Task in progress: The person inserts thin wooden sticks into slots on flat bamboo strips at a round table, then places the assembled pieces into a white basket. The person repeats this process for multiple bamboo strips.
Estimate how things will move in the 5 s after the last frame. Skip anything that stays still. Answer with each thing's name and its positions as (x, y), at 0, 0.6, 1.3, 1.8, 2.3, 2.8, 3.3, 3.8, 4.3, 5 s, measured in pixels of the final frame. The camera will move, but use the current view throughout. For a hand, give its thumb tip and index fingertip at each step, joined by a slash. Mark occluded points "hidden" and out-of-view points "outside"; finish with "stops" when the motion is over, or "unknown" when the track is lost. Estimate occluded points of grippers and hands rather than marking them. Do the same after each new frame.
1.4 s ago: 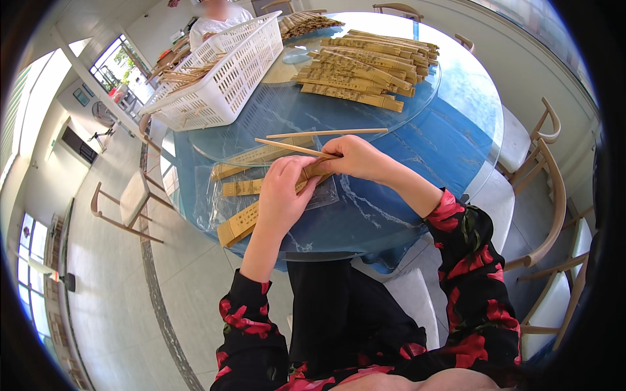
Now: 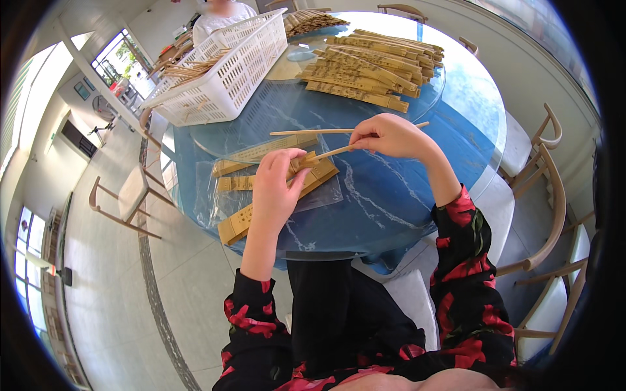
printed tan paper chopstick sleeve: (256, 182) (246, 161) (234, 167) (243, 170) (226, 155) (226, 178) (233, 181) (195, 195) (194, 208) (198, 196)
wooden chopstick: (360, 145) (365, 158) (335, 156) (312, 168) (300, 176) (282, 196) (286, 198) (259, 195) hidden hidden
wooden chopstick: (331, 131) (331, 131) (331, 131) (331, 131) (331, 131) (331, 131) (330, 131) (307, 130) (297, 185) (286, 194)
left hand: (306, 167)/(302, 154) (295, 160)/(295, 160) (281, 156)/(280, 157) (291, 159)/(290, 159) (279, 158)/(273, 155) (229, 182)/(248, 166) (241, 183)/(259, 181) (214, 194)/(230, 184) (208, 206)/(224, 192) (224, 195)/(235, 184)
right hand: (357, 147)/(354, 148) (346, 158)/(345, 164) (344, 156)/(344, 156) (320, 170)/(325, 169) (314, 183)/(321, 190) (299, 206)/(318, 216) (346, 137)/(344, 129) (344, 142)/(338, 135) (333, 176)/(324, 172) (313, 193)/(306, 195)

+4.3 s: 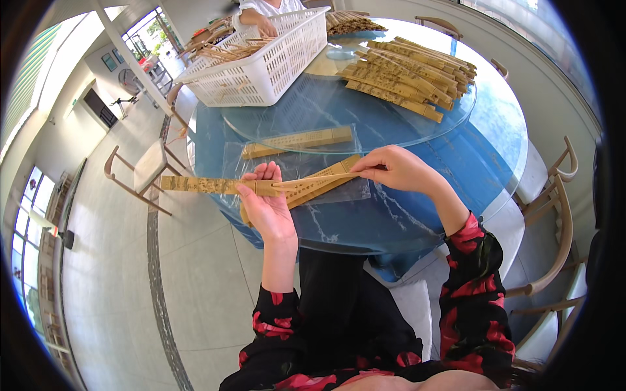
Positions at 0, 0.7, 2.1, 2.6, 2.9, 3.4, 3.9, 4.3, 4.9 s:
printed tan paper chopstick sleeve: (219, 186) (226, 173) (283, 155) (274, 175) (269, 166) (277, 150) (275, 159) (282, 142) (318, 89)
wooden chopstick: (328, 177) (316, 185) hidden (329, 211) hidden hidden hidden hidden hidden
left hand: (234, 186)/(252, 174) (253, 176)/(266, 168) (305, 166)/(318, 155) (268, 172)/(280, 157) (278, 173)/(292, 167) (295, 172)/(315, 165) (293, 171)/(311, 167) (304, 169)/(324, 170) (338, 175)/(346, 166)
right hand: (363, 174)/(354, 169) (342, 188)/(334, 189) (335, 199)/(344, 205) (339, 225)/(335, 212) (331, 218)/(340, 206) (330, 216)/(342, 207) (331, 204)/(334, 208) (333, 203)/(334, 207) (377, 115)/(374, 120)

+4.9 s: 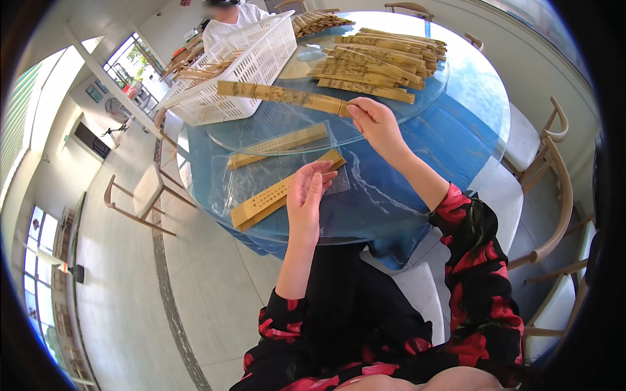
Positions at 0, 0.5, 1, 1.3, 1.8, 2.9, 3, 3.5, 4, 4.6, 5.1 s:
printed tan paper chopstick sleeve: (284, 96) (360, 68) (360, 68) (360, 68) (360, 68) hidden hidden hidden hidden hidden hidden
printed tan paper chopstick sleeve: hidden hidden (294, 184) (292, 184) (288, 180) (254, 161) (250, 164) (264, 177) (269, 187) (278, 189) (274, 189)
left hand: (313, 173)/(321, 164) (320, 182)/(327, 175) (308, 185)/(303, 175) (299, 191)/(289, 177) (290, 187)/(283, 173) (236, 148)/(229, 143) (233, 152)/(226, 147) (302, 173)/(300, 163) (309, 179)/(304, 170) (321, 185)/(309, 167) (319, 185)/(314, 170)
right hand: (345, 110)/(343, 114) (408, 64)/(411, 49) (395, 77)/(393, 62) (388, 80)/(383, 68) (388, 81)/(383, 69) (316, 148)/(309, 177) (316, 161)/(311, 179) (320, 175)/(317, 184) (318, 177)/(322, 186) (318, 174)/(321, 180) (320, 179)/(320, 185)

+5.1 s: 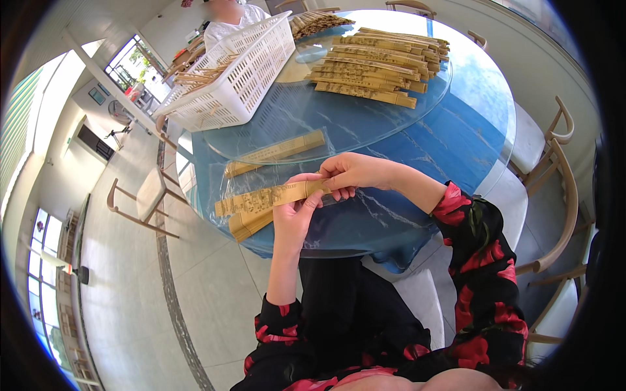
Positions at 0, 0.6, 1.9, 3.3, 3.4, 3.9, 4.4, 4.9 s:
printed tan paper chopstick sleeve: (274, 196) (264, 206) (308, 204) (297, 205) (281, 207) (237, 205) (255, 204) (251, 210)
wooden chopstick: hidden hidden hidden (215, 27) (222, 29) (346, 161) (332, 170) (335, 168)
wooden chopstick: hidden hidden hidden (199, 29) (205, 30) (337, 157) (320, 168) (316, 167)
left hand: (321, 192)/(316, 177) (321, 194)/(319, 183) (355, 192)/(355, 180) (345, 197)/(345, 186) (338, 197)/(337, 185) (273, 191)/(275, 175) (290, 197)/(291, 182) (280, 200)/(282, 186)
right hand: (322, 186)/(322, 191) (321, 191)/(317, 190) (251, 60)/(251, 53) outside outside (394, 136)/(391, 138) (353, 174)/(355, 161) (323, 171)/(316, 164)

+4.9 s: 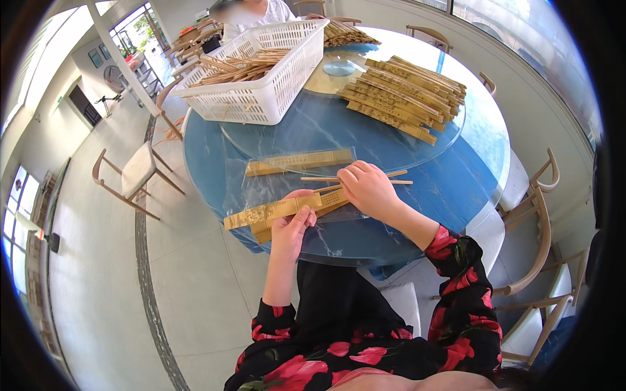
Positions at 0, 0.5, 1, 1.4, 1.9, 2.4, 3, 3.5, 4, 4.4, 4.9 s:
printed tan paper chopstick sleeve: (274, 210) (270, 215) (274, 220) (267, 225) (255, 213) (253, 210) (253, 204) (267, 208) (272, 210) (262, 221) (263, 217)
wooden chopstick: (357, 183) (366, 178) (361, 195) (354, 206) (325, 203) (325, 211) (324, 208) (330, 209) (333, 210) hidden hidden
wooden chopstick: (337, 179) (337, 179) (337, 179) (337, 179) (337, 179) (337, 179) (337, 179) (337, 179) (337, 179) (354, 174) (350, 183)
left hand: (305, 206)/(307, 192) (301, 206)/(301, 192) (308, 210)/(304, 193) (318, 217)/(319, 197) (281, 205)/(288, 200) (311, 208)/(311, 197) (307, 207)/(310, 196) (293, 208)/(303, 203) (305, 210)/(313, 205) (299, 210)/(306, 204) (293, 206)/(301, 200)
right hand: (345, 184)/(341, 177) (362, 187)/(339, 182) (346, 201)/(338, 194) (341, 209)/(338, 201) (343, 207)/(343, 202) (336, 216)/(336, 210) (337, 211)/(345, 217) (338, 209)/(354, 226) (336, 209)/(338, 219) (346, 195)/(343, 188) (370, 181)/(356, 169)

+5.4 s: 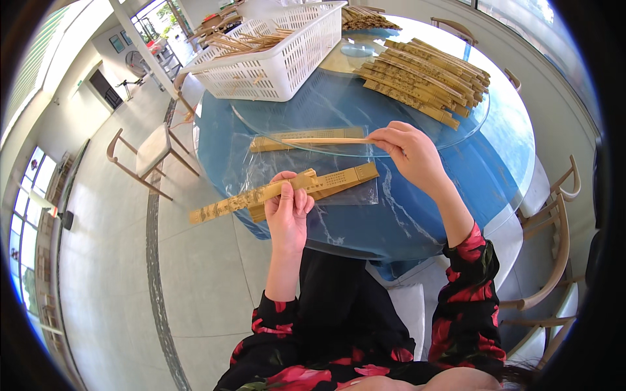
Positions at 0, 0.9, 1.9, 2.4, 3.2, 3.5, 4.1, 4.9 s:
printed tan paper chopstick sleeve: (254, 197) (252, 197) (287, 122) (303, 139) (313, 124) (329, 116) (343, 89) (422, 59)
wooden chopstick: (340, 141) (340, 174) (340, 175) (345, 183) hidden hidden hidden hidden
left hand: (283, 182)/(292, 175) (289, 184)/(298, 176) (305, 129)/(321, 128) (284, 116)/(299, 107) (301, 111)/(319, 117) (326, 116)/(337, 123) (365, 134)/(379, 144) (406, 191)/(405, 189)
right hand: (380, 147)/(373, 142) (376, 167)/(370, 166) (339, 187)/(346, 195) (344, 199)/(346, 197) (343, 191)/(343, 194) (348, 181)/(353, 189) (387, 132)/(389, 130) (448, 79)/(443, 65)

